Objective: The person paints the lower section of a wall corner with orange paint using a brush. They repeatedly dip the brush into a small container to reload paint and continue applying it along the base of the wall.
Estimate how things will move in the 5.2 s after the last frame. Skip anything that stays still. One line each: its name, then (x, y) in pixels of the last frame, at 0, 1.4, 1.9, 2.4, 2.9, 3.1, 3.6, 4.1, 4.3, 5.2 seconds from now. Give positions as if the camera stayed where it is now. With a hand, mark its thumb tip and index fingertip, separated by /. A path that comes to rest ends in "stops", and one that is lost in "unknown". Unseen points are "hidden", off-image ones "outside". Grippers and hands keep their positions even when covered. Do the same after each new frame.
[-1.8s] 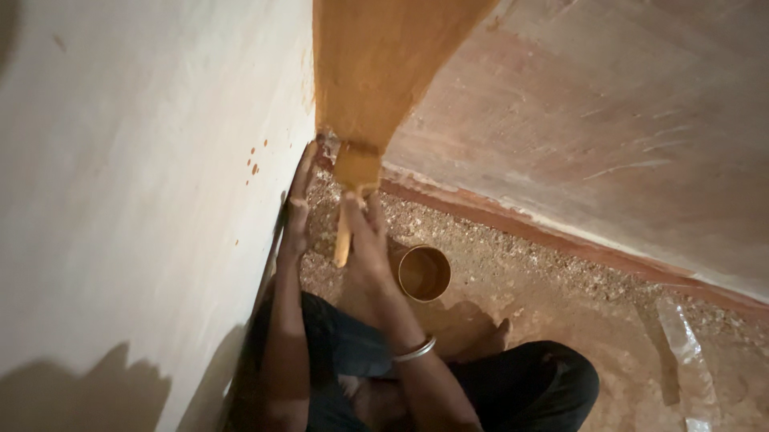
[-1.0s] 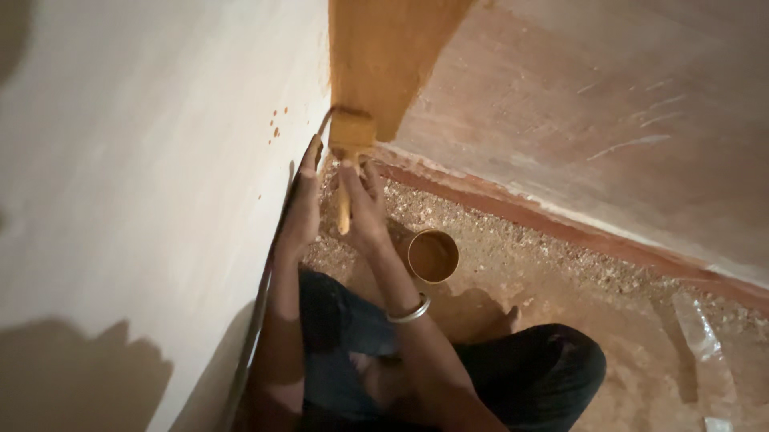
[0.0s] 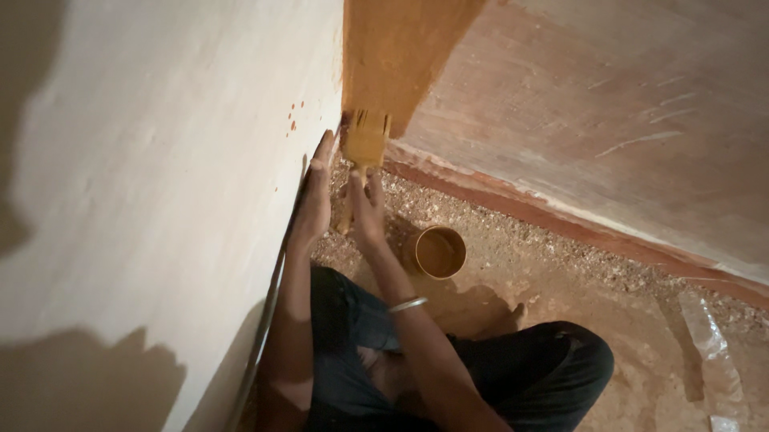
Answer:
paint-covered flat brush: (362, 160) (357, 163) (366, 148) (357, 160) (354, 187) (362, 152) (351, 188) (352, 182) (350, 177) (348, 159)
left hand: (314, 162)/(325, 131) (321, 150)/(333, 126) (312, 149)/(327, 123) (311, 152)/(326, 121) (315, 151)/(330, 126) (310, 155)/(327, 122) (311, 152)/(331, 122) (311, 149)/(332, 116) (315, 148)/(334, 118) (312, 150)/(332, 109)
right hand: (357, 178)/(355, 171) (353, 185)/(349, 179) (357, 175)/(354, 169) (355, 177)/(350, 177) (346, 190)/(342, 190) (357, 177)/(352, 172) (344, 192)/(341, 195) (346, 194)/(345, 191) (348, 189)/(344, 186) (338, 182)/(342, 169)

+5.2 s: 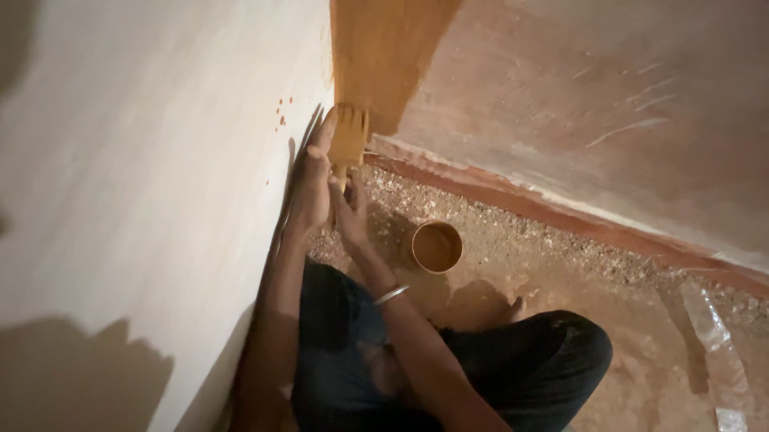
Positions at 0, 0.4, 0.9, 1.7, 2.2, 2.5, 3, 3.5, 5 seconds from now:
paint-covered flat brush: (345, 158) (353, 156) (352, 186) (367, 175) (363, 195) (382, 167) (371, 186) (365, 202) (373, 163)
left hand: (305, 147)/(326, 108) (309, 138)/(327, 109) (318, 139)/(332, 109) (325, 142)/(337, 118) (326, 155)/(338, 127) (323, 165)/(336, 137) (314, 170)/(330, 138) (318, 169)/(334, 138) (320, 168)/(336, 138)
right hand: (335, 180)/(339, 168) (347, 173)/(344, 170) (349, 181)/(343, 184) (364, 187)/(358, 182) (362, 197)/(353, 196) (377, 196)/(375, 183) (370, 201)/(364, 193) (364, 205)/(359, 200) (369, 182)/(358, 180)

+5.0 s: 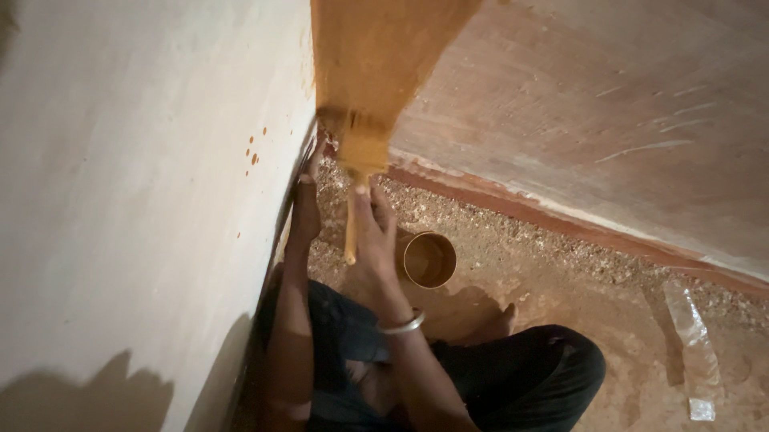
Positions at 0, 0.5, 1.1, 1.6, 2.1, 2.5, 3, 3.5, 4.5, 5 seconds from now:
paint-covered flat brush: (361, 170) (348, 198) (355, 188) (396, 136) (363, 172) (374, 153) (398, 144) (353, 195) (378, 146) (355, 188)
right hand: (357, 193)/(343, 190) (350, 205)/(339, 204) (352, 201)/(343, 194) (384, 179)/(377, 158) (363, 189)/(354, 177) (366, 181)/(359, 174) (394, 183)/(390, 157) (352, 200)/(346, 195) (379, 187)/(370, 170) (354, 195)/(347, 193)

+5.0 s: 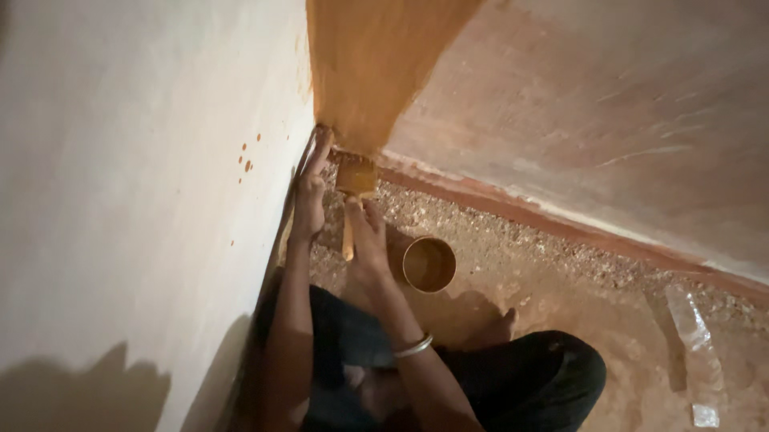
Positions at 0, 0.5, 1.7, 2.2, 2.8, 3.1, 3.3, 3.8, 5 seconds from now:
paint-covered flat brush: (354, 192) (363, 174) (396, 145) (355, 186) (355, 193) (392, 160) (388, 151) (381, 161) (361, 201)
right hand: (353, 199)/(346, 196) (359, 195)/(353, 186) (390, 185)/(383, 163) (356, 193)/(344, 187) (355, 202)/(347, 199) (392, 196)/(387, 178) (384, 190)/(378, 172) (385, 193)/(378, 176) (360, 205)/(351, 203)

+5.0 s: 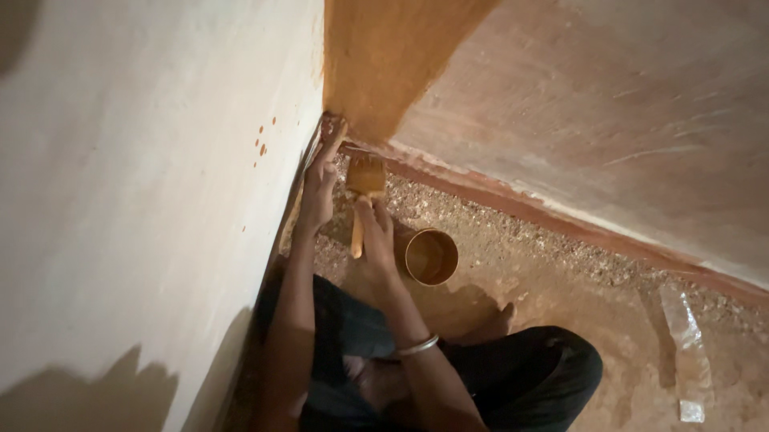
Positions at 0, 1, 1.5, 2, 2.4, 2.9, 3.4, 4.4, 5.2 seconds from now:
paint-covered flat brush: (364, 192) (395, 147) (357, 189) (389, 141) (372, 173) (378, 186) (478, 235) (418, 254) (458, 271)
left hand: (327, 163)/(341, 122) (323, 166)/(340, 124) (322, 165)/(337, 122) (328, 160)/(340, 124) (325, 167)/(339, 126) (328, 166)/(341, 124) (387, 219)/(385, 208) (393, 247)/(387, 229) (388, 237)/(385, 225)
right hand: (363, 195)/(354, 193) (395, 183)/(391, 161) (359, 193)/(351, 189) (381, 177)/(377, 157) (374, 189)/(366, 180) (381, 199)/(375, 190) (496, 253)/(487, 237) (432, 260)/(432, 249) (477, 288)/(467, 266)

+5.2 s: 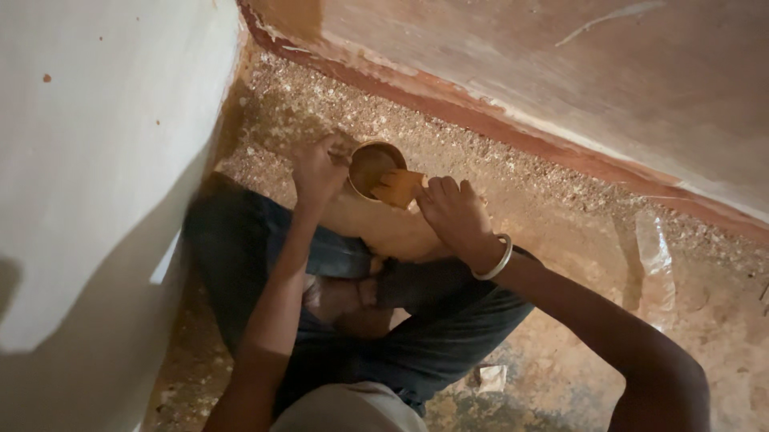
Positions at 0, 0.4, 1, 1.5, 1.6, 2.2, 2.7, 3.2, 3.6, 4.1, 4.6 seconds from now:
paint-covered flat brush: (413, 191) (424, 194) (432, 195) (414, 172) (420, 171) (441, 172) (445, 171) (345, 109) (301, 73) (308, 71) (296, 82)
left hand: (347, 158)/(343, 145) (347, 161)/(347, 146) (345, 160)/(348, 143) (353, 160)/(351, 143) (352, 160)/(349, 143) (354, 158)/(351, 142) (354, 157)/(353, 132) (270, 71)/(269, 48) (239, 66)/(248, 38) (236, 77)/(245, 43) (235, 78)/(247, 45)
right hand: (433, 208)/(423, 185) (442, 211)/(436, 197) (451, 208)/(442, 197) (424, 172)/(431, 169) (428, 171)/(437, 168) (449, 174)/(456, 174) (454, 176)/(459, 171) (356, 149)/(355, 118) (318, 122)/(320, 86) (319, 123)/(315, 87) (317, 124)/(310, 93)

